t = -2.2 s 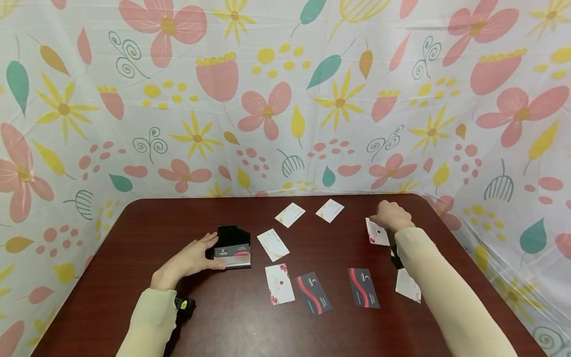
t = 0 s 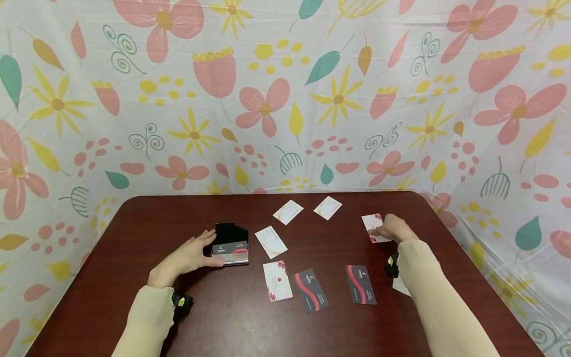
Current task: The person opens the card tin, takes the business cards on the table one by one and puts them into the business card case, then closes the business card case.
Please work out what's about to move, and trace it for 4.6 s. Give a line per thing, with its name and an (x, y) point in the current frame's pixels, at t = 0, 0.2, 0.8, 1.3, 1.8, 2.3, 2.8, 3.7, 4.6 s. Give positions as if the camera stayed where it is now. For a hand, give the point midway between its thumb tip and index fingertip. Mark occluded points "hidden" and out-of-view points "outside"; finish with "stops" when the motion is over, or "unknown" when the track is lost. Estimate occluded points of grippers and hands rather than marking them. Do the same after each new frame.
white business card with red flowers: (376, 228) (375, 227) (352, 216) (318, 211) (283, 220) (255, 224) (238, 228) (231, 238) (228, 253)
right hand: (388, 229) (388, 229) (366, 216) (332, 208) (296, 214) (268, 218) (252, 220) (246, 228) (240, 241)

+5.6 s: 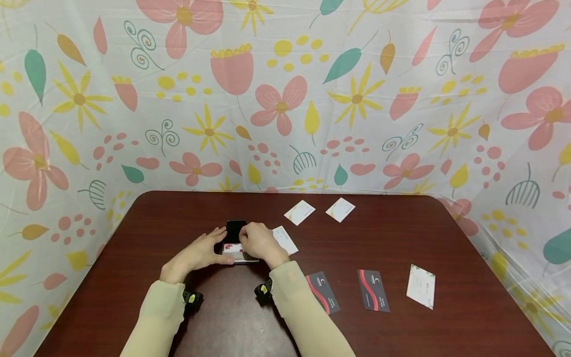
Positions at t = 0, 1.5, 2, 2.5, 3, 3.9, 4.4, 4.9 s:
right hand: (251, 240) (336, 213) (391, 225) (429, 248) (432, 279) (428, 281) stops

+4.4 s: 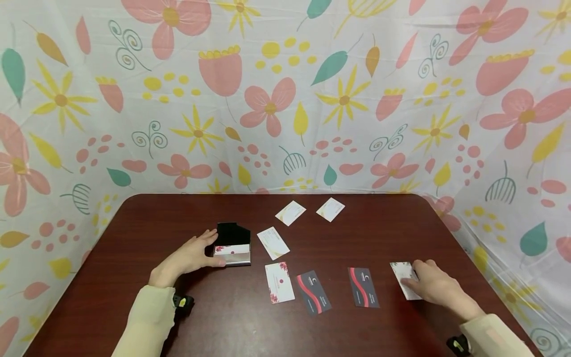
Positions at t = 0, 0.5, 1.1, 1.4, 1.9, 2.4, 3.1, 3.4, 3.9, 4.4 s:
white business card with green leaves: (407, 281) (404, 278) (400, 268) (385, 243) (332, 237) (291, 236) (253, 234) (242, 234) (233, 236) (233, 240)
right hand: (416, 277) (413, 275) (409, 263) (398, 244) (341, 232) (299, 231) (261, 227) (249, 227) (240, 229) (238, 233)

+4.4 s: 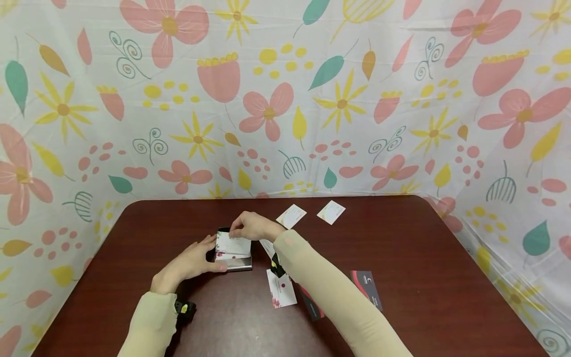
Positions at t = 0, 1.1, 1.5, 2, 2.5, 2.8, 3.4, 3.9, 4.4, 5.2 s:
white business card with green leaves: (234, 244) (233, 252) (233, 256) stops
right hand: (239, 237) (242, 243) (240, 246) (239, 250) (239, 251) (239, 251) (254, 231) (286, 236) (329, 250) (376, 280)

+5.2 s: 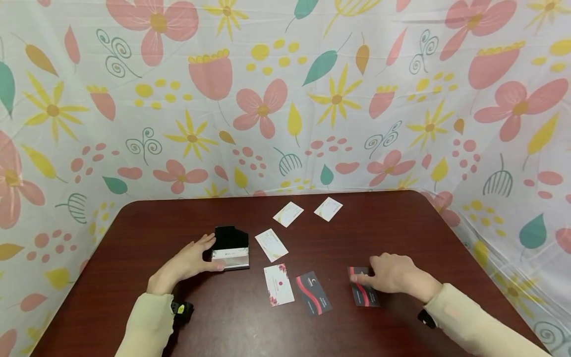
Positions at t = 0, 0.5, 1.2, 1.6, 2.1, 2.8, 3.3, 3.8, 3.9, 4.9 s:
dark business card with red wave: (363, 287) (362, 281) (364, 274) (366, 274) (361, 259) (313, 240) (283, 233) (261, 236) (257, 236) (229, 243)
right hand: (373, 277) (374, 278) (375, 276) (373, 276) (372, 253) (323, 236) (294, 229) (271, 231) (268, 232) (237, 239)

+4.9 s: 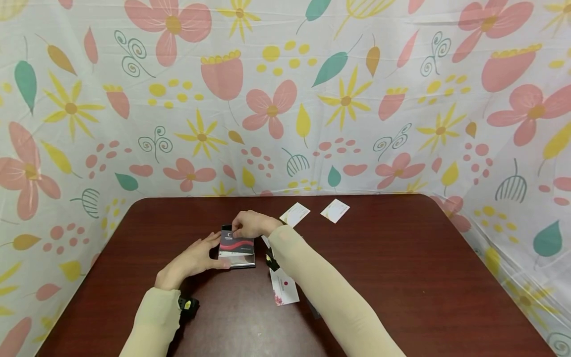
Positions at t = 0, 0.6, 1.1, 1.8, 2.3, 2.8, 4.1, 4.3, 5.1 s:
dark business card with red wave: (236, 242) (237, 251) stops
dark business card with red wave: (319, 295) (319, 295) (319, 295) (319, 295) (319, 295) (319, 295) (319, 294) (319, 294) (322, 279)
right hand: (244, 238) (243, 246) (244, 249) (243, 253) (246, 240) (292, 244) (324, 288) (324, 288) (335, 283)

